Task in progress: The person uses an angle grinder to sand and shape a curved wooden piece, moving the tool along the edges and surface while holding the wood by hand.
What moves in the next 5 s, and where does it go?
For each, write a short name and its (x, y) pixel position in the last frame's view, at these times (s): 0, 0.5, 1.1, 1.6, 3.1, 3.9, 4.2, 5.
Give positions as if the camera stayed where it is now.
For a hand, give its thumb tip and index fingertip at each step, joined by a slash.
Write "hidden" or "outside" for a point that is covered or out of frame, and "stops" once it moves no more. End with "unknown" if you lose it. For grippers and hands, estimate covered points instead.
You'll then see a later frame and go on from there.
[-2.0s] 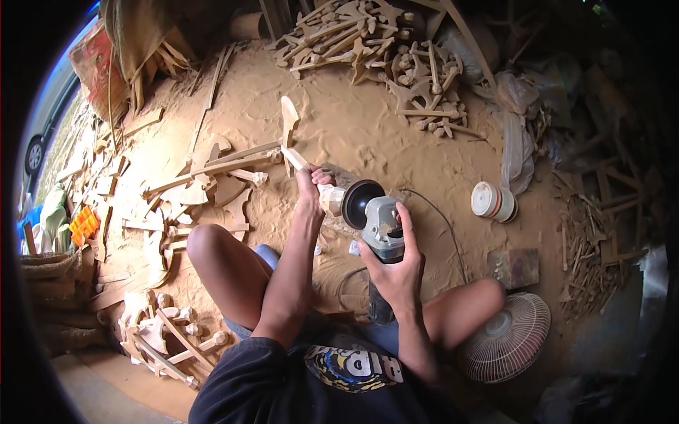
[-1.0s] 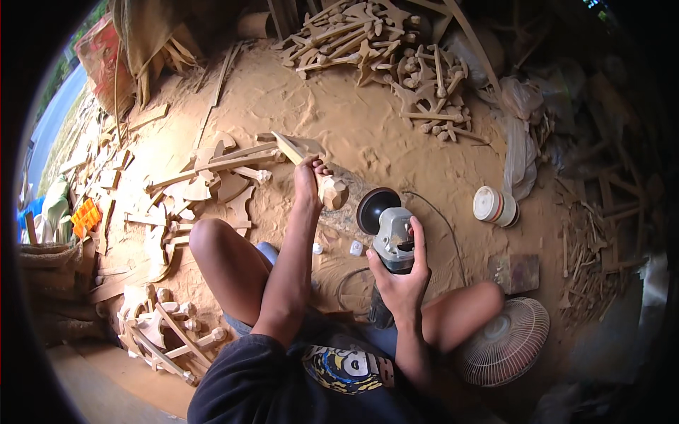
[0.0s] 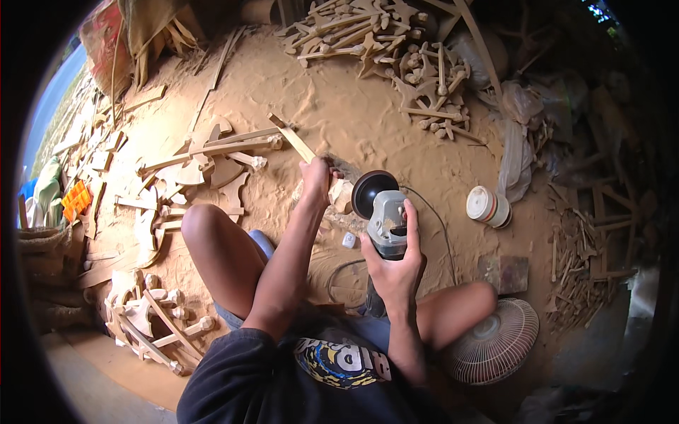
carved wooden axe: (304, 153) (304, 148) (307, 151) (306, 153) (380, 190) (371, 187) (369, 190) (345, 205)
angle grinder: (388, 240) (392, 246) (383, 244) (383, 243) (473, 258) (468, 253) stops
left hand: (327, 160)/(325, 157) (325, 151)/(324, 154) (327, 154)/(328, 155) (325, 154)/(327, 154) (350, 214)/(357, 200) (361, 237)/(358, 236) (360, 246)/(360, 241) (353, 218)/(350, 223)
right hand: (367, 238)/(405, 202) (370, 245)/(409, 209) (363, 245)/(398, 208) (364, 245)/(398, 207) (488, 237)/(509, 232) (484, 233)/(504, 226) stops

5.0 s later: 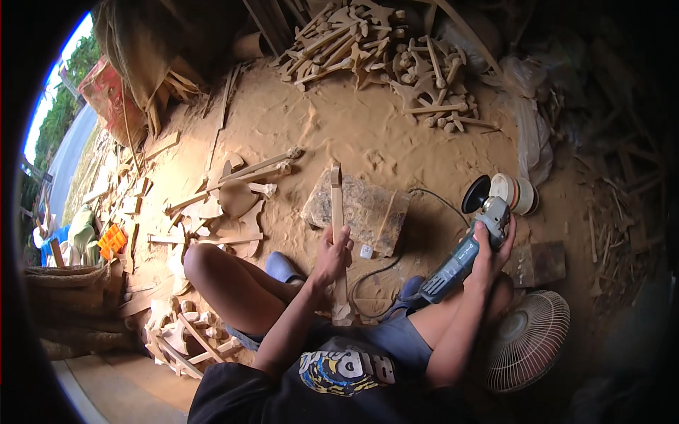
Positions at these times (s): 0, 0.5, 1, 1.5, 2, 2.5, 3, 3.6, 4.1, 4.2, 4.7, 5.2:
carved wooden axe: (338, 217) (331, 202) (308, 162) (314, 188) (324, 180) (327, 184) (331, 182) (326, 182) stops
angle grinder: (468, 251) (466, 249) (464, 250) (408, 241) (383, 250) (373, 250) (371, 251) (370, 248) (363, 233) (363, 232) (369, 243) (366, 240)
left hand: (346, 228)/(347, 234) (301, 175)/(338, 190) (299, 196)/(321, 165) (318, 200)/(316, 201) (334, 198)/(333, 191) (332, 195)/(330, 190) (332, 197)/(328, 190) stops
right hand: (480, 224)/(507, 212) (479, 223)/(506, 212) (473, 223)/(502, 210) (395, 230)/(423, 201) (367, 246)/(380, 214) (361, 246)/(371, 211) (358, 247)/(367, 213) (356, 245)/(365, 211) (350, 231)/(359, 196) (349, 229)/(357, 195) (357, 242)/(362, 207) (352, 238)/(360, 205)

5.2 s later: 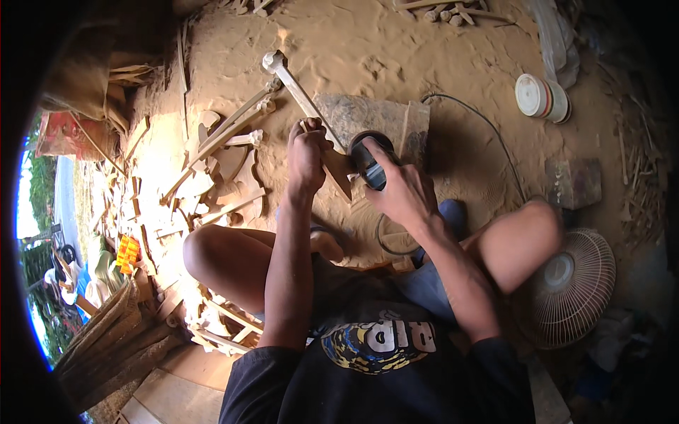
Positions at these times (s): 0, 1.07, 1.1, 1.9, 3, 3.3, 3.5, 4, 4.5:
carved wooden axe: (313, 114) (332, 142) (327, 145) (322, 150) (325, 148) (325, 148) (325, 147) (324, 146) (320, 150)
angle grinder: (387, 187) (415, 192) (416, 192) (404, 179) (404, 171) stops
left hand: (324, 136)/(316, 127) (331, 121)/(333, 109) (342, 122)/(348, 113) (345, 116)/(343, 122) (349, 130)/(347, 133) (346, 129)/(346, 132) (349, 131)/(348, 134) (348, 127)/(345, 132) (344, 112)/(339, 118)
right hand: (369, 186)/(371, 141) (399, 186)/(408, 142) (401, 183)/(410, 139) (388, 166)/(398, 123) (386, 160)/(393, 118) (384, 162)/(392, 121) (384, 162)/(393, 120) (384, 164)/(394, 121) (386, 168)/(394, 125)

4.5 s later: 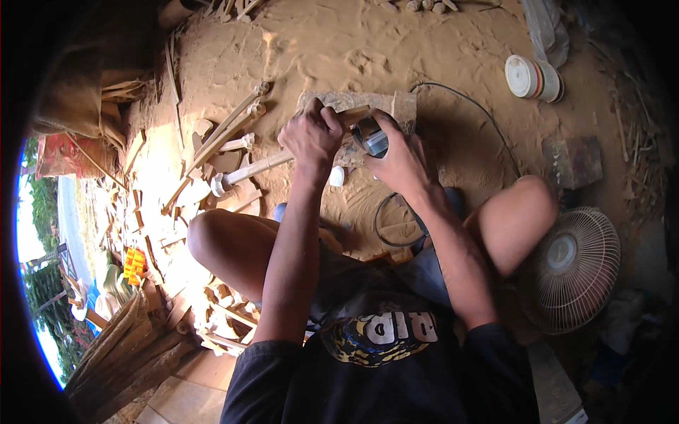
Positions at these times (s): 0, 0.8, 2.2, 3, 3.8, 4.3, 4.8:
carved wooden axe: (306, 146) (318, 161) (336, 172) (334, 167) (334, 165) (299, 150) (292, 143)
angle grinder: (387, 163) (402, 157) (360, 155) (359, 153) (403, 164) (436, 154) (367, 169)
left hand: (326, 107)/(322, 114) (301, 81)/(298, 96) (304, 127)/(306, 126) (304, 128)/(308, 127) (305, 125)/(298, 116) (233, 115)/(237, 125) (252, 123)/(261, 126)
right hand: (372, 158)/(377, 115) (385, 148)/(395, 106) (346, 155)/(343, 109) (342, 152)/(342, 112) (381, 162)/(386, 114) (418, 149)/(433, 99) (344, 173)/(357, 117)

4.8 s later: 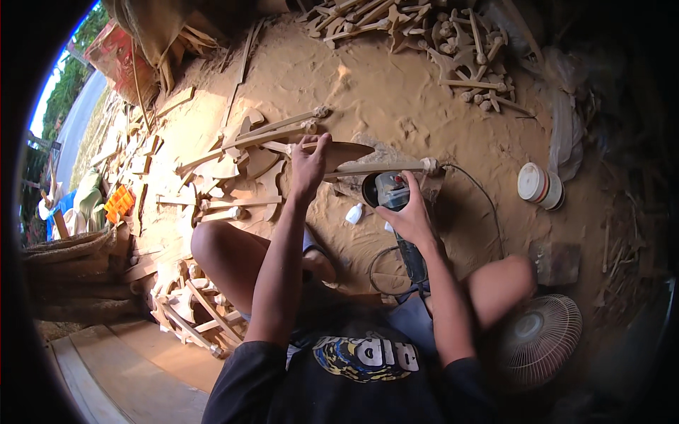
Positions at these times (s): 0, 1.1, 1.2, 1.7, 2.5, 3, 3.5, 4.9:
carved wooden axe: (348, 166) (343, 161) (346, 161) (345, 165) (352, 164) (365, 164) (358, 189) (360, 191)
angle grinder: (398, 212) (364, 205) (366, 205) (400, 195) (411, 188) (451, 194) (401, 217) (383, 209)
left hand: (327, 135)/(329, 141) (327, 137)/(330, 145) (325, 138)/(328, 145) (322, 140)/(325, 146) (319, 143)/(322, 151) (328, 139)/(326, 147) (349, 133)/(347, 132) (355, 131)/(356, 142)
right hand: (380, 208)/(406, 170) (346, 198)/(361, 171) (349, 197)/(365, 170) (383, 187)/(405, 160) (393, 177)/(417, 154) (438, 181)/(468, 161) (388, 219)/(406, 182) (369, 211)/(388, 174)

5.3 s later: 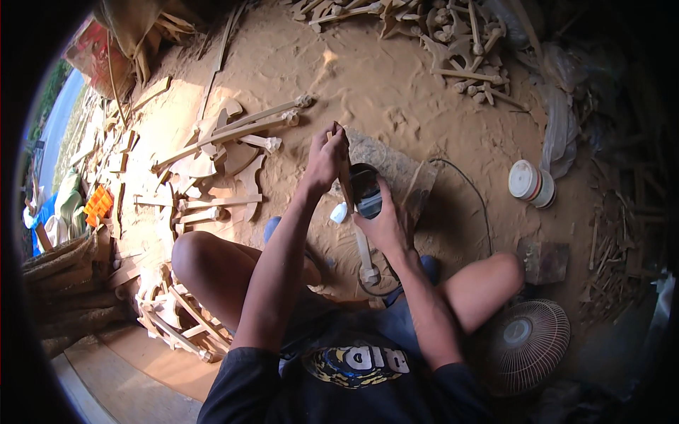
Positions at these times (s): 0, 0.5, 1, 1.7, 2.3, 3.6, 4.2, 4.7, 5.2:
carved wooden axe: (350, 199) (352, 197) (360, 194) (339, 168) (352, 170) (336, 167) (347, 172) (350, 163) (345, 168)
angle grinder: (375, 217) (378, 217) (388, 218) (393, 213) (396, 211) (375, 207) (436, 211) (521, 228) (524, 239)
left hand: (343, 139)/(340, 144) (339, 136)/(338, 141) (341, 126)/(344, 135) (292, 142)/(293, 146) (283, 142)/(291, 151) (281, 143)/(285, 145) (291, 157)/(293, 151) (283, 186)/(280, 181) (370, 180)/(363, 171)
right hand: (358, 215)/(380, 176) (364, 215)/(384, 176) (369, 218)/(388, 177) (373, 207)/(405, 175) (383, 196)/(419, 185) (361, 211)/(393, 182) (425, 191)/(462, 181) (542, 206)/(541, 200) (551, 219)/(542, 216)

